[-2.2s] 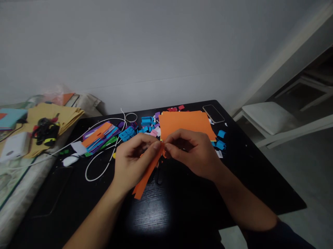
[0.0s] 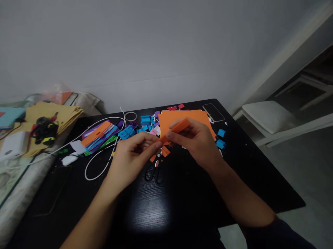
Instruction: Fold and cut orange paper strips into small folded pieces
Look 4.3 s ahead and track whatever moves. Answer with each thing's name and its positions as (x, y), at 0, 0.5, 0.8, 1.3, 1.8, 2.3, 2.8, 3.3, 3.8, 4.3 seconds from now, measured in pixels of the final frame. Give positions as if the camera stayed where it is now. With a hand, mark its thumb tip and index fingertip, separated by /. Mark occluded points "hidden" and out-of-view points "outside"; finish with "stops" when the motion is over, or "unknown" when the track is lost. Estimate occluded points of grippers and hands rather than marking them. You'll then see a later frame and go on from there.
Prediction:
folded orange paper strip: (165, 138) (166, 137) (166, 136) (173, 130) (181, 126) (175, 155) (171, 189) (167, 190) stops
left hand: (163, 143)/(163, 144) (162, 142)/(163, 143) (162, 142)/(162, 143) (161, 141)/(161, 143) (160, 142)/(160, 146) (156, 160)/(155, 166) (156, 190)/(157, 194) (161, 200)/(167, 194) (160, 203)/(167, 195) (164, 208)/(168, 196)
right hand: (164, 135)/(169, 131) (166, 134)/(170, 132) (160, 139)/(167, 131) (165, 133)/(172, 127) (165, 133)/(170, 130) (189, 149)/(192, 141) (181, 191)/(175, 192) (176, 194)/(173, 198) (174, 197)/(174, 202) (176, 196)/(168, 189)

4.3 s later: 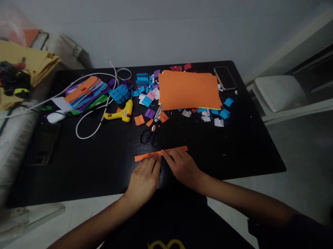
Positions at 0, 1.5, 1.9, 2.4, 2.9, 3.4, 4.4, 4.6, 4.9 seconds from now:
folded orange paper strip: (161, 153) (161, 153) (161, 153) (161, 153) (160, 153) (160, 153) (162, 151) (164, 151) (168, 153)
left hand: (157, 166)/(162, 157) (152, 169)/(145, 154) (147, 169)/(138, 155) (146, 170)/(138, 156) (145, 171)/(136, 156) (187, 173)/(184, 153) (142, 164)/(141, 153) (150, 158)/(151, 152) (161, 156)/(163, 155)
right hand: (170, 157)/(162, 152) (171, 163)/(165, 154) (170, 165)/(161, 153) (180, 160)/(173, 148) (192, 156)/(185, 145) (191, 157)/(185, 146) (186, 150)/(184, 146) (185, 151)/(182, 144) (184, 146)/(183, 143)

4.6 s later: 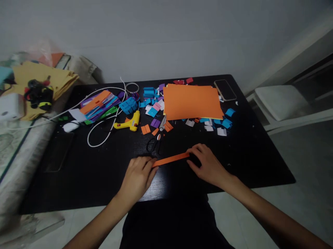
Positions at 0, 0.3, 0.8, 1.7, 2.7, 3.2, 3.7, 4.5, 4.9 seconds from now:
folded orange paper strip: (169, 160) (173, 162) (170, 134) (173, 141) (174, 139) (169, 130) (174, 131) (167, 137) (168, 138)
black-handled scissors: (158, 136) (158, 136) (158, 136) (158, 136) (158, 136) (158, 136) (161, 128) (156, 127) (156, 127)
left hand: (156, 167)/(156, 160) (167, 165)/(169, 164) (172, 135)/(166, 134) (175, 148)/(176, 136) (179, 131)/(179, 124) (169, 131)/(168, 122) (157, 141)/(166, 125) (168, 138)/(165, 137) (166, 138)/(163, 138)
right hand: (189, 160)/(186, 153) (189, 155)/(187, 152) (175, 128)/(173, 125) (177, 130)/(177, 119) (174, 136)/(169, 134) (173, 135)/(174, 131) (182, 124)/(181, 123) (176, 136)/(177, 134) (176, 137)/(176, 134)

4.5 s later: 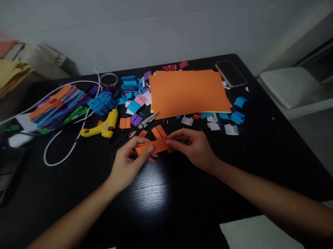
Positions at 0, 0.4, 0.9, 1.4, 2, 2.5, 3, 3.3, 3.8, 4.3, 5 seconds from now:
folded orange paper strip: (154, 146) (155, 146) (156, 147) (156, 147) (155, 147) (157, 144) (157, 142) (157, 141) (157, 140) (156, 148) (171, 178)
left hand: (156, 146)/(152, 145) (153, 146)/(150, 146) (153, 148)/(152, 142) (152, 148)/(152, 141) (153, 147)/(151, 140) (148, 144)/(140, 138) (145, 142)/(142, 143) (147, 142)/(143, 141) (147, 142)/(144, 145) (143, 141)/(141, 136) (161, 163)/(159, 169)
right hand: (166, 144)/(169, 140) (167, 145)/(168, 139) (167, 145)/(168, 139) (167, 144)/(167, 140) (167, 145)/(169, 139) (170, 140)/(172, 136) (170, 140)/(172, 137) (170, 139)/(173, 136) (170, 138)/(172, 135) (164, 156)/(165, 147) (163, 165)/(164, 164)

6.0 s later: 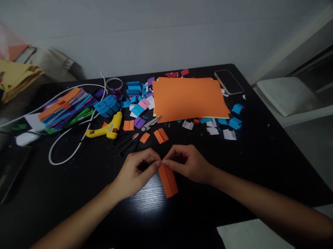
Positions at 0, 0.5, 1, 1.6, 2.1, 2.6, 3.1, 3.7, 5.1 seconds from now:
folded orange paper strip: (168, 178) (166, 188) (161, 179) (163, 180) (166, 170) (147, 177) (149, 181) (149, 177) (157, 184)
left hand: (160, 160)/(160, 166) (162, 167)/(162, 172) (155, 156)/(154, 163) (159, 155)/(159, 160) (157, 161)/(161, 153) (160, 161)/(157, 156) (160, 160)/(156, 160) (158, 169)/(162, 160) (158, 170)/(165, 161)
right hand: (163, 165)/(166, 166) (164, 170)/(167, 170) (166, 163)/(165, 158) (167, 165)/(159, 157) (164, 158)/(165, 155) (165, 166)/(164, 159) (161, 171)/(159, 160) (163, 165)/(161, 158) (165, 161)/(160, 156)

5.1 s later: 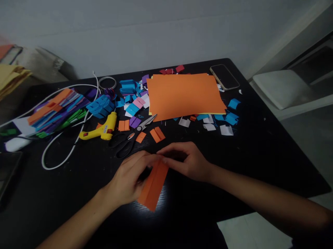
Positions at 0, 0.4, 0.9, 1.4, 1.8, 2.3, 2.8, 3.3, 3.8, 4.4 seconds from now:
folded orange paper strip: (154, 184) (157, 181) (154, 190) (155, 186) (155, 186) (154, 187) (155, 190) (155, 191) (157, 189) (155, 176)
left hand: (155, 170)/(162, 160) (153, 166)/(154, 167) (156, 167)/(155, 168) (155, 166)/(157, 165) (154, 165)/(158, 165) (156, 166)/(156, 168) (153, 167)/(158, 168) (154, 169)/(157, 170) (154, 171)/(163, 168) (156, 171)/(159, 164)
right hand: (161, 161)/(157, 155) (163, 159)/(158, 160) (163, 166)/(157, 165) (161, 164)/(157, 161) (161, 164)/(157, 160) (161, 165)/(157, 163) (160, 167)/(157, 164) (160, 168)/(158, 165) (160, 168)/(158, 157) (161, 167)/(157, 161)

